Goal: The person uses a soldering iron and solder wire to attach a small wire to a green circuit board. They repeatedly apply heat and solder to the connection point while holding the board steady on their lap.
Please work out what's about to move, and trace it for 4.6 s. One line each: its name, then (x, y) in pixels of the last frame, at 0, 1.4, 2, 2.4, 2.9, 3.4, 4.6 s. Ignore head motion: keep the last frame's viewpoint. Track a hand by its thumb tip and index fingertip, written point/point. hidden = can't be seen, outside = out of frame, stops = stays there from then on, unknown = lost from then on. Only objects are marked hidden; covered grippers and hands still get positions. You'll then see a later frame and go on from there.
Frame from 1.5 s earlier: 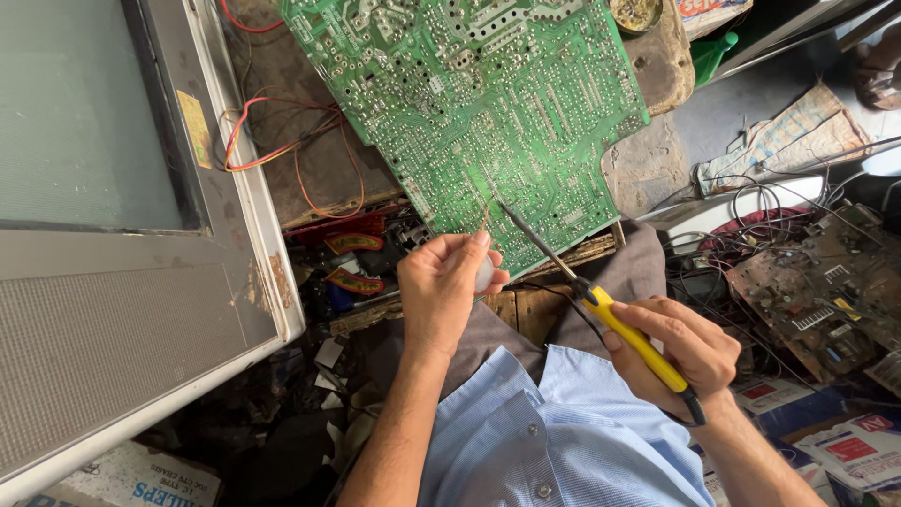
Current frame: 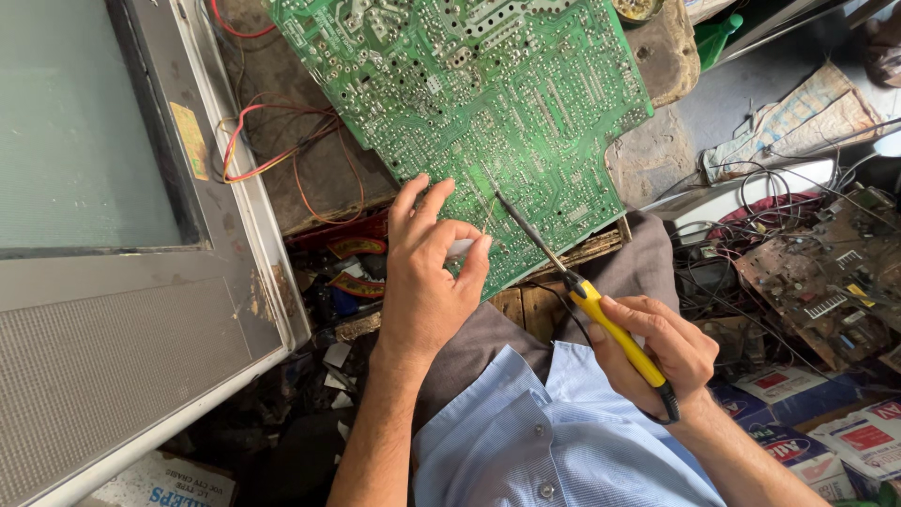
yellow soldering iron: (587, 299) (586, 295) (589, 293) (587, 296) (584, 295) (578, 298) (603, 315)
right hand: (596, 322)/(609, 299) (599, 319)/(609, 298) (602, 314)/(614, 295) (597, 320)/(609, 301) (594, 321)/(602, 299) (590, 322)/(600, 304) (621, 333)/(628, 317)

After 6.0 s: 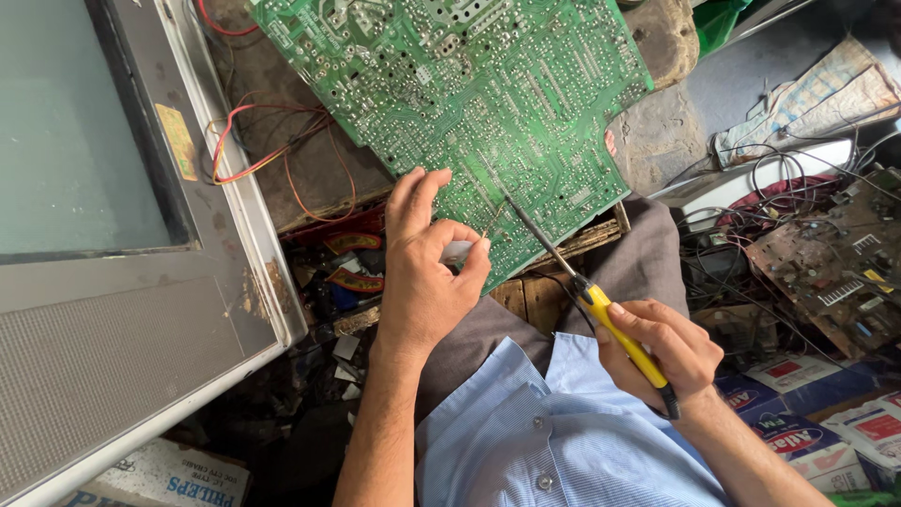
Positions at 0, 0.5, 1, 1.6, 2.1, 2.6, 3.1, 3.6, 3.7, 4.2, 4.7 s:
yellow soldering iron: (595, 300) (595, 303) (594, 304) (598, 298) (595, 294) (592, 285) (590, 282) (593, 277) (592, 277) (633, 300) (581, 274)
left hand: (483, 244)/(472, 249) (482, 246)/(471, 249) (482, 246)/(471, 249) (480, 246)/(469, 249) (480, 246)/(471, 249) (480, 245)/(469, 246) (482, 241)/(470, 244) (484, 234)/(472, 237) (484, 232)/(472, 235) (472, 224)/(458, 227) (474, 219)/(462, 225)
right hand: (605, 317)/(615, 306) (605, 321)/(614, 309) (605, 322)/(616, 309) (608, 315)/(619, 302) (607, 314)/(618, 296) (605, 307)/(616, 294) (603, 301)/(615, 287) (605, 294)/(616, 278) (606, 298)/(617, 283) (651, 312)/(661, 298) (597, 293)/(608, 275)

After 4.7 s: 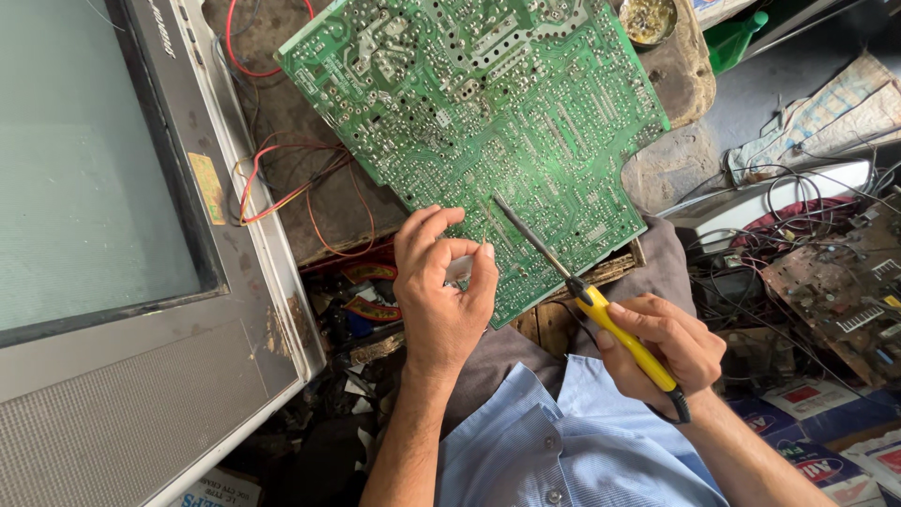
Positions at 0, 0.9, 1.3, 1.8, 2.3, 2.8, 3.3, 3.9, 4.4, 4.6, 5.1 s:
yellow soldering iron: (593, 303) (591, 300) (586, 297) (583, 298) (582, 296) (584, 299) (584, 298) (585, 297) (669, 346) (682, 330) (733, 306)
small white spool of solder wire: (460, 268) (461, 269) (460, 267) (459, 267) (458, 266) (460, 266) (462, 268) (462, 267) (460, 277) (459, 280) (457, 289)
left hand: (487, 249)/(475, 254) (485, 249)/(475, 254) (486, 248)/(476, 255) (486, 248)/(474, 255) (487, 246)/(475, 251) (488, 248)/(477, 251) (490, 258)/(477, 259) (488, 251)/(476, 257) (398, 396)/(392, 384) (395, 444)/(390, 447) (472, 281)/(469, 286)
right hand: (609, 322)/(619, 306) (609, 317)/(619, 303) (598, 314)/(606, 302) (595, 315)/(608, 303) (595, 315)/(608, 302) (596, 318)/(610, 304) (594, 322)/(608, 306) (599, 317)/(612, 302) (694, 361)/(698, 345) (739, 352)/(730, 326) (769, 323)/(780, 302)

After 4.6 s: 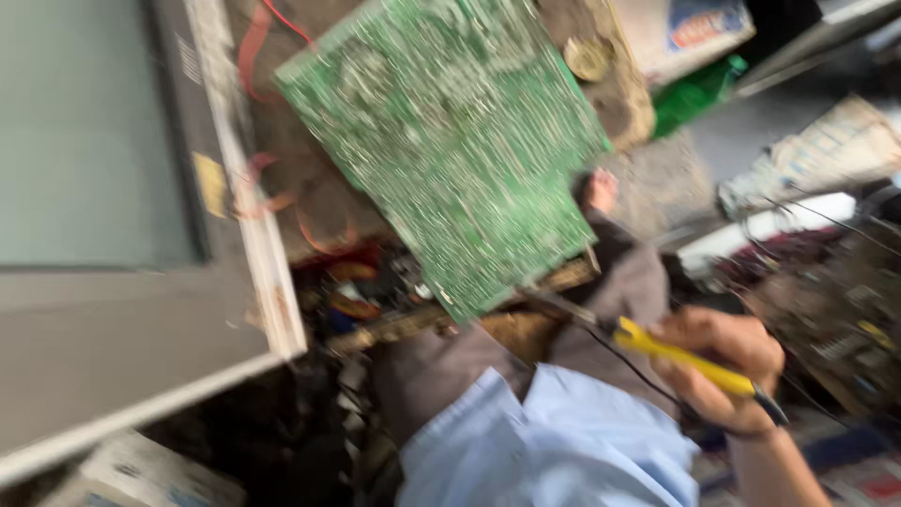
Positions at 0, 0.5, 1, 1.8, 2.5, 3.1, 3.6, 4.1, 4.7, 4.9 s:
yellow soldering iron: (636, 337) (686, 318) (617, 310) (569, 299) (573, 294) (566, 302) (571, 298) (570, 298) (617, 327) (591, 317)
small white spool of solder wire: (436, 273) (435, 281) (449, 270) (442, 273) (445, 271) (454, 258) (453, 260) (451, 259) stops
left hand: (371, 420)/(367, 424) (448, 274)/(447, 280) (477, 255)/(470, 263) (469, 253)/(469, 264) (469, 253)/(462, 257) (471, 249)/(458, 248) (471, 247)/(458, 246) (470, 244)/(457, 244) (470, 254)/(465, 259) (471, 253)/(464, 258)
right hand: (686, 361)/(680, 336) (716, 336)/(728, 317) (632, 326)/(642, 309) (582, 316)/(590, 302) (588, 312)/(594, 297) (578, 317)/(587, 306) (584, 314)/(592, 302) (585, 318)/(595, 302) (631, 346)/(644, 324) (602, 343)/(611, 318)

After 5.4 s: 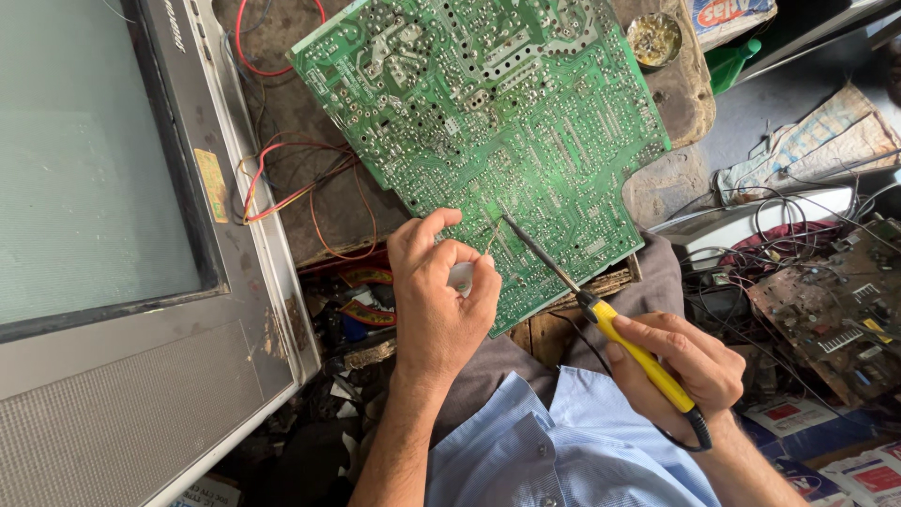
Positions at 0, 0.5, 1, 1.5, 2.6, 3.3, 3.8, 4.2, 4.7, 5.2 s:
yellow soldering iron: (604, 315) (593, 317) (601, 311) (596, 314) (596, 314) (595, 312) (591, 311) (596, 305) (832, 261) (794, 152)
small white spool of solder wire: (460, 276) (461, 272) (459, 271) (458, 272) (458, 270) (457, 271) (458, 270) (455, 268) (536, 201) (658, 77)
left hand: (486, 263)/(476, 266) (488, 261)/(480, 265) (488, 259)/(478, 260) (486, 260)/(476, 263) (487, 257)/(477, 260) (485, 259)/(476, 262) (486, 257)/(474, 259) (484, 254)/(474, 259) (565, 190)/(553, 188) (669, 73)/(657, 70)
right hand: (613, 337)/(624, 313) (606, 350)/(615, 320) (615, 335)/(625, 311) (607, 334)/(621, 312) (609, 331)/(622, 311) (605, 328)/(617, 312) (604, 327)/(613, 311) (614, 320)/(625, 303) (857, 295)/(862, 274) (805, 183)/(826, 159)

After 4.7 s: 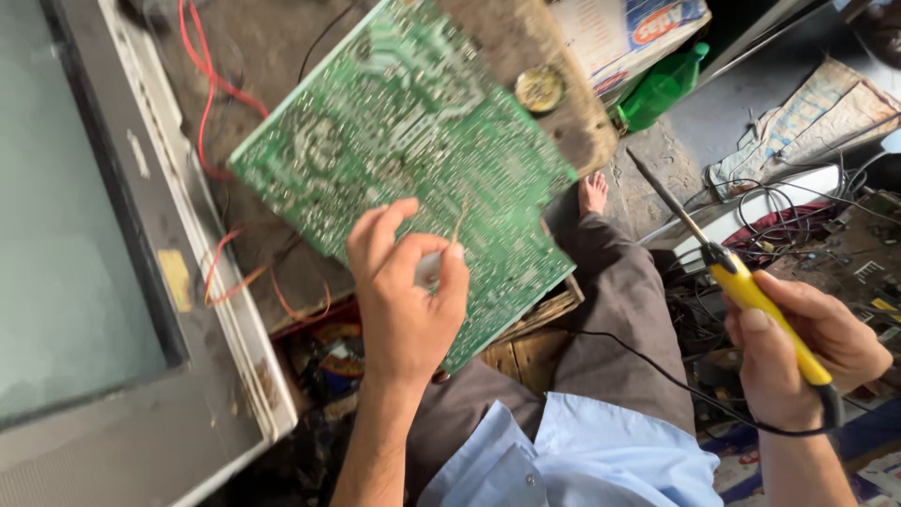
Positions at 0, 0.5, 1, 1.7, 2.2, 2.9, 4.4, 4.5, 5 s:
yellow soldering iron: (732, 275) (672, 178) (656, 165) (605, 355) (544, 385) (518, 376) (522, 368) (523, 370) (511, 375)
small white spool of solder wire: (429, 266) (538, 129) (535, 130) (379, 362) (410, 361) (403, 362) (390, 347) stops
left hand: (455, 252)/(443, 252) (547, 124)/(536, 123) (543, 124)/(532, 123) (369, 331)/(365, 328) (420, 337)/(426, 342) (413, 338)/(420, 348) (408, 328)/(396, 329) stops
right hand: (756, 306)/(763, 283) (688, 205)/(702, 180) (670, 191)/(679, 167) (619, 372)/(635, 356) (556, 402)/(564, 386) (531, 394)/(537, 378) (539, 385)/(545, 370) (540, 386)/(546, 371) (527, 393)/(533, 381)

